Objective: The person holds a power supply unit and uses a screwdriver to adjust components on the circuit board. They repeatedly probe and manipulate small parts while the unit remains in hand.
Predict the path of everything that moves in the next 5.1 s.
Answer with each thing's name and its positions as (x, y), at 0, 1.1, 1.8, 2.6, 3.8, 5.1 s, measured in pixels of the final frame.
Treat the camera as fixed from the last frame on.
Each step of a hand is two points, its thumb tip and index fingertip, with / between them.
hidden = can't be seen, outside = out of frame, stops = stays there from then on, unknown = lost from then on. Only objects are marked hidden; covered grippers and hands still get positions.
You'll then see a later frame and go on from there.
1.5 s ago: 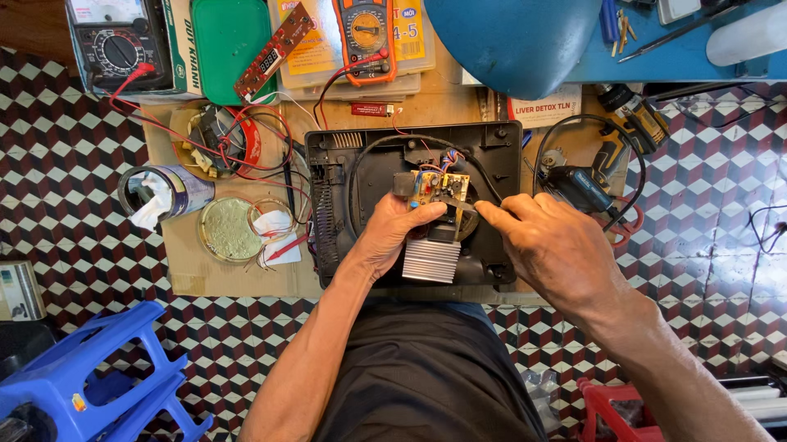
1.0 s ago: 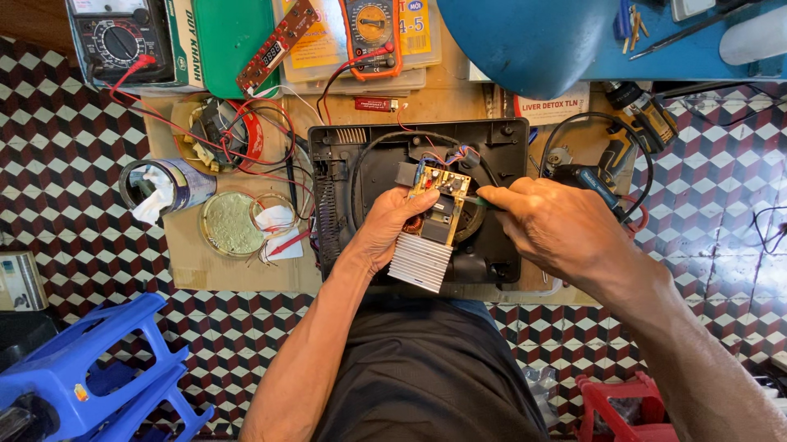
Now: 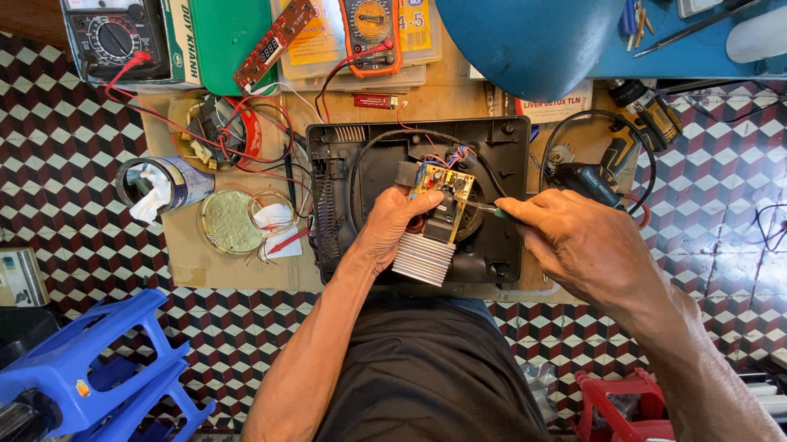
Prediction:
circuit board with finned heat sink: (433, 223) (433, 224) (431, 217) (436, 209) (419, 173) (416, 177)
green-handled pliers: (497, 211) (493, 211) (491, 214) (478, 216) (454, 177) (443, 180)
left hand: (437, 195)/(441, 200) (441, 198)/(444, 197) (436, 190)/(443, 185) (429, 179)/(441, 183) (404, 143)/(418, 141) (402, 149)/(411, 145)
right hand: (520, 236)/(505, 206) (511, 230)/(494, 200) (505, 233)/(495, 202) (486, 222)/(474, 205) (453, 189)/(450, 159) (448, 193)/(445, 167)

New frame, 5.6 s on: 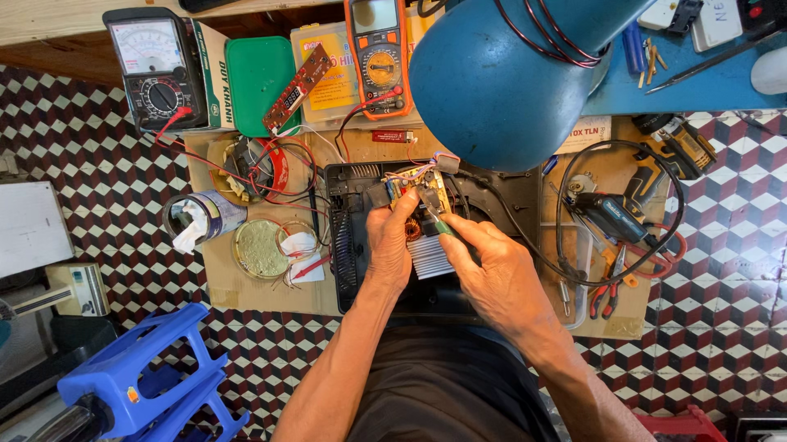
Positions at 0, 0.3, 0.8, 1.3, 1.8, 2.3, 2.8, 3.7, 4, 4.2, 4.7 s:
circuit board with finned heat sink: (423, 221) (425, 220) (425, 221) (425, 221) (444, 234) stops
green-handled pliers: (444, 228) (445, 228) (448, 225) (448, 227) (471, 232) (464, 236) (462, 242) (464, 247) stops
left hand: (411, 197)/(421, 192) (412, 196)/(423, 194) (414, 197)/(421, 187) (415, 198)/(419, 186) (447, 214)/(449, 203) (446, 215)/(443, 201) (447, 216)/(444, 203) (453, 223)/(450, 203) (454, 223)/(450, 202) (454, 223)/(452, 204) (455, 227)/(448, 209)
right hand: (446, 242)/(447, 215) (448, 240)/(446, 216) (450, 238)/(449, 217) (449, 239)/(447, 216) (475, 239)/(465, 215) (476, 237)/(461, 217) (475, 240)/(460, 221) (479, 245)/(465, 226) (482, 246)/(467, 227) (481, 249)/(468, 229) (480, 243)/(465, 220)

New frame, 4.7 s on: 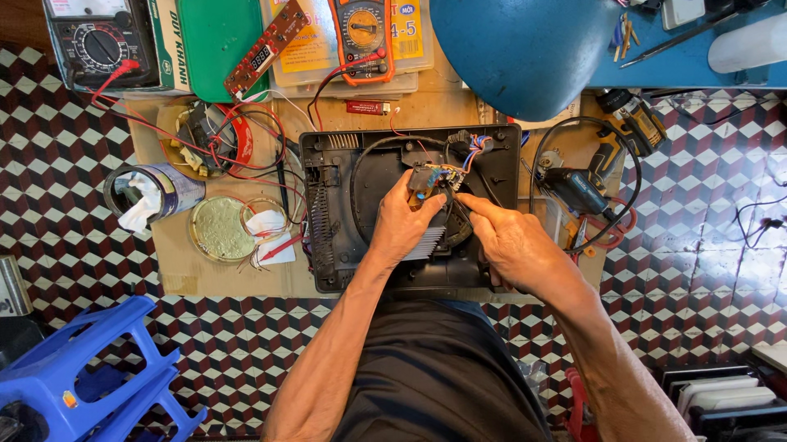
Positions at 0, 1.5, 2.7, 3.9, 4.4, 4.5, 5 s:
circuit board with finned heat sink: (428, 210) (429, 204) (424, 219) (460, 249) (473, 258) (472, 258) (401, 272)
green-handled pliers: (462, 212) (484, 235) (574, 282) (535, 267) stops
left hand: (441, 198)/(433, 180) (423, 174)/(435, 171) (417, 190)/(420, 180) (456, 217)/(457, 211) (465, 231)/(473, 216) (464, 231)/(470, 219) (390, 247)/(394, 233)
right hand: (473, 209)/(455, 189) (490, 219)/(473, 199) (566, 302)/(582, 283) (597, 184)/(591, 184) (535, 148)/(532, 148) (533, 148)/(536, 147) (629, 198)/(629, 200)

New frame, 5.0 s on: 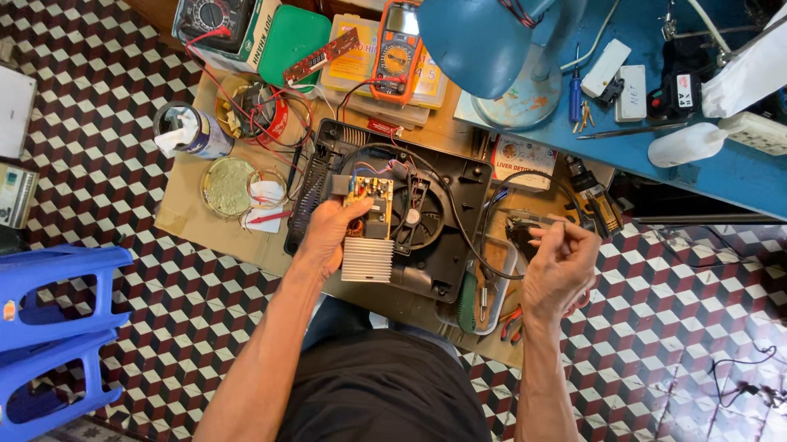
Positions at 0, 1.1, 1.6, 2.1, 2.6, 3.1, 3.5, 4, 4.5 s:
circuit board with finned heat sink: (368, 228) (410, 184) (417, 181) (415, 185) (418, 189) (416, 190) (413, 189) (414, 194) (415, 199)
long metal tweezers: (541, 223) (502, 239) (466, 185) (461, 181) (451, 184) (469, 184) (460, 186) (450, 190) (434, 201)
left hand: (366, 201)/(374, 196) (416, 161)/(427, 164) (420, 158)/(430, 161) (422, 164)/(428, 168) (426, 164)/(432, 162) (426, 169)/(428, 167) (425, 171)/(428, 171) (424, 176)/(427, 169) (424, 178)/(425, 181)
right hand: (556, 222)/(557, 225) (479, 220)/(481, 217) (440, 170)/(449, 157) (436, 167)/(441, 153) (433, 165)/(441, 151) (442, 171)/(447, 161) (436, 175)/(440, 161) (429, 174)/(434, 159) (425, 181)/(428, 168)

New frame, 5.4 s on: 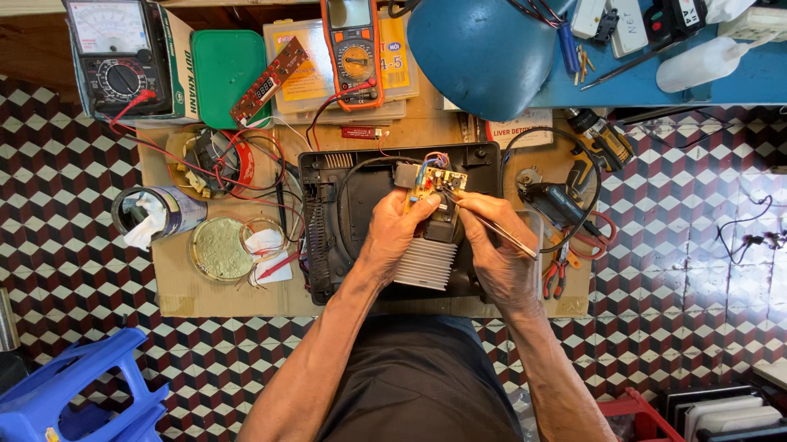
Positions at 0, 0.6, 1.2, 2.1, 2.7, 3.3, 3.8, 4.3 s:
circuit board with finned heat sink: (430, 227) (422, 232) (428, 240) (436, 242) (445, 249) (456, 259) (450, 261) (449, 261)
long metal tweezers: (494, 227) (495, 228) (473, 257) (461, 270) (460, 286) (493, 275) (498, 263) (513, 248)
left hand: (435, 198)/(437, 200) (429, 203)/(429, 201) (431, 208)/(430, 214) (437, 216)/(436, 220) (442, 218)/(445, 212) (401, 199)/(460, 214) (382, 190)/(473, 215) (404, 193)/(464, 203)
right hand: (462, 216)/(462, 200) (459, 219)/(457, 204) (450, 237)/(449, 220) (447, 242)/(447, 226) (452, 259)/(452, 239) (468, 249)/(471, 235) (473, 246)/(473, 233) (502, 237)/(501, 228)

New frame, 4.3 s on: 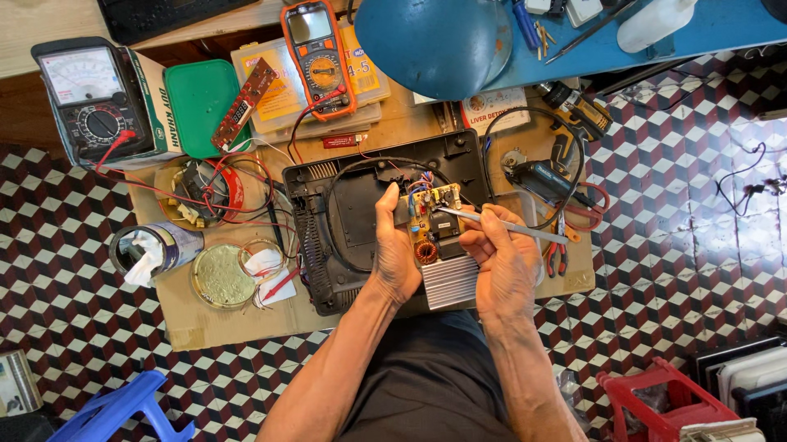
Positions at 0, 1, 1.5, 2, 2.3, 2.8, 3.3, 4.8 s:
circuit board with finned heat sink: (443, 246) (434, 241) (424, 236) (400, 219) (389, 213) (402, 257) (433, 251) (336, 232)
long metal tweezers: (503, 225) (494, 213) (496, 211) (517, 209) (530, 207) (408, 159) (178, 168) (309, 185)
left hand: (390, 186)/(450, 188) (369, 178)/(446, 195) (366, 175)/(436, 186) (363, 170)/(404, 186) (339, 163)/(388, 175) (354, 207)/(404, 212) (393, 215)/(424, 215) (260, 195)/(291, 179)
right hand: (491, 216)/(489, 208) (492, 202)/(482, 203) (499, 201)/(492, 198) (517, 201)/(515, 199) (531, 200)/(529, 196) (376, 155)/(375, 150) (151, 186)/(145, 179) (287, 202)/(276, 190)

